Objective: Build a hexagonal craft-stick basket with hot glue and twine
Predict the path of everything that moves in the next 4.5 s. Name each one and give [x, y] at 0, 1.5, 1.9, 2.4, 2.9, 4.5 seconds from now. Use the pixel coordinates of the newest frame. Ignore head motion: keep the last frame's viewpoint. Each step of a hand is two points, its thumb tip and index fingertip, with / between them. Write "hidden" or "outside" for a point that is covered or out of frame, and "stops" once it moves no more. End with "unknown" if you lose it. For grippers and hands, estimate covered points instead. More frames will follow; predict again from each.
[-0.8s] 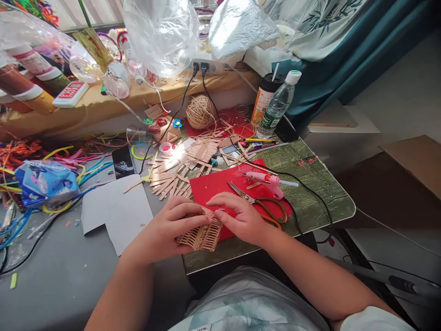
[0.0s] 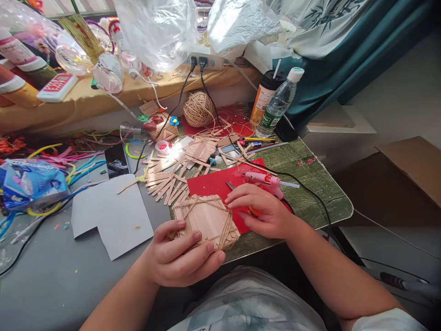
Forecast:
pink hot glue gun: [265, 181] [265, 181] [265, 181] [265, 181] [265, 181] [278, 218]
left hand: [211, 247]/[213, 260] [211, 240]/[218, 250] [209, 238]/[213, 248] [202, 239]/[205, 249] [196, 253]/[198, 263] [201, 232]/[208, 221]
right hand: [240, 213]/[229, 211] [234, 215]/[221, 208] [235, 214]/[221, 207] [233, 213]/[226, 207] [233, 216]/[231, 214] [265, 228]/[260, 227]

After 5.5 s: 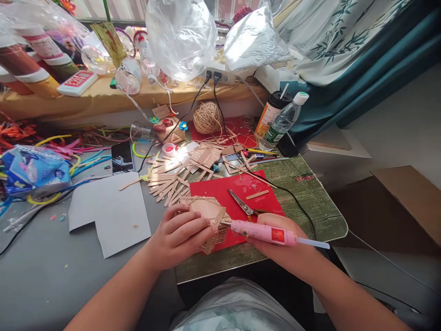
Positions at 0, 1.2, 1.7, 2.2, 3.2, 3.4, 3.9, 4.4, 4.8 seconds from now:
pink hot glue gun: [265, 234] hidden [272, 226] [270, 229] [279, 216] [274, 214] [252, 206] [249, 204] [248, 203]
left hand: [205, 233]/[215, 233] [202, 233]/[212, 232] [201, 236]/[204, 246] [203, 236]/[206, 246] [203, 238]/[204, 247] [203, 238]/[205, 248] [200, 243]/[202, 253] [205, 246]/[204, 255] [202, 242]/[205, 252]

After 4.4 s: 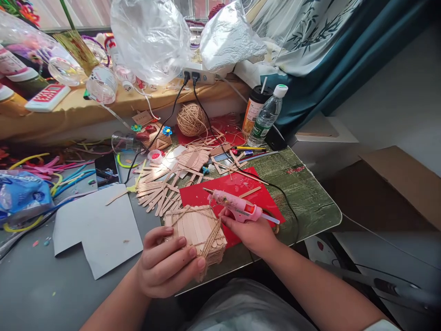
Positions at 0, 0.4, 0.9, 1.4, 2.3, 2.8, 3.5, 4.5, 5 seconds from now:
hexagonal craft-stick basket with twine: [196, 238] [195, 236] [197, 234] [190, 230] [192, 231] stops
pink hot glue gun: [237, 206] [236, 205] [234, 204] [236, 213] [240, 233] [239, 234] [242, 237] stops
left hand: [195, 256]/[194, 266] [192, 252]/[195, 262] [194, 248]/[201, 255] [197, 239]/[190, 215] [197, 239]/[193, 216] stops

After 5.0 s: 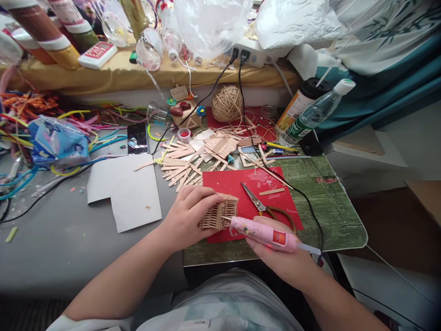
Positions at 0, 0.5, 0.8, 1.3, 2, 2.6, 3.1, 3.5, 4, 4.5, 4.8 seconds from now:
hexagonal craft-stick basket with twine: [218, 213] [218, 213] [218, 214] [215, 209] [213, 204] stops
pink hot glue gun: [267, 234] [267, 236] [267, 237] [284, 223] [258, 228] [265, 228] [258, 222] stops
left hand: [218, 221]/[223, 199] [218, 221]/[223, 199] [218, 222]/[224, 200] [218, 218]/[219, 194] [218, 215]/[215, 189] stops

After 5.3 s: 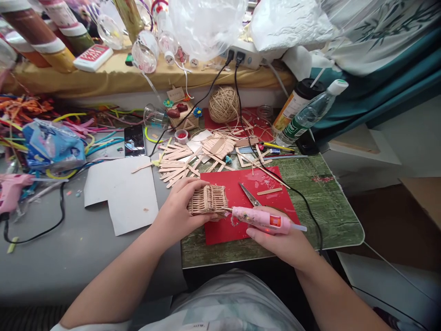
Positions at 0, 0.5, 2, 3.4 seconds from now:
pink hot glue gun: [263, 219] [279, 213] [261, 218] [260, 215]
left hand: [215, 213]/[209, 186] [207, 197]/[200, 176] [210, 206]/[206, 183] [213, 212]/[212, 186]
right hand: [246, 230]/[246, 224] [258, 217]/[251, 199] [244, 228]/[238, 214] [248, 231]/[235, 217]

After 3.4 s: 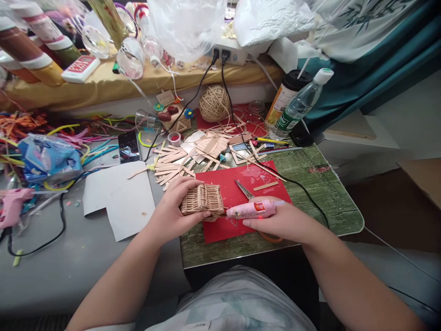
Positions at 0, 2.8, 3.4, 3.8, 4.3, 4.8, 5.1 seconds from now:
hexagonal craft-stick basket with twine: [203, 200] [210, 207] [209, 214] [210, 218] [211, 222] stops
pink hot glue gun: [252, 210] [273, 186] stops
left hand: [207, 210]/[204, 185] [211, 220]/[210, 192] [214, 224]/[215, 196] [215, 230]/[217, 200] [216, 232]/[219, 204] stops
right hand: [242, 226]/[230, 214] [308, 206]/[315, 195] [218, 232]/[209, 223] [220, 230]/[214, 205] [224, 231]/[215, 211] [223, 227]/[218, 216] [229, 228]/[213, 220]

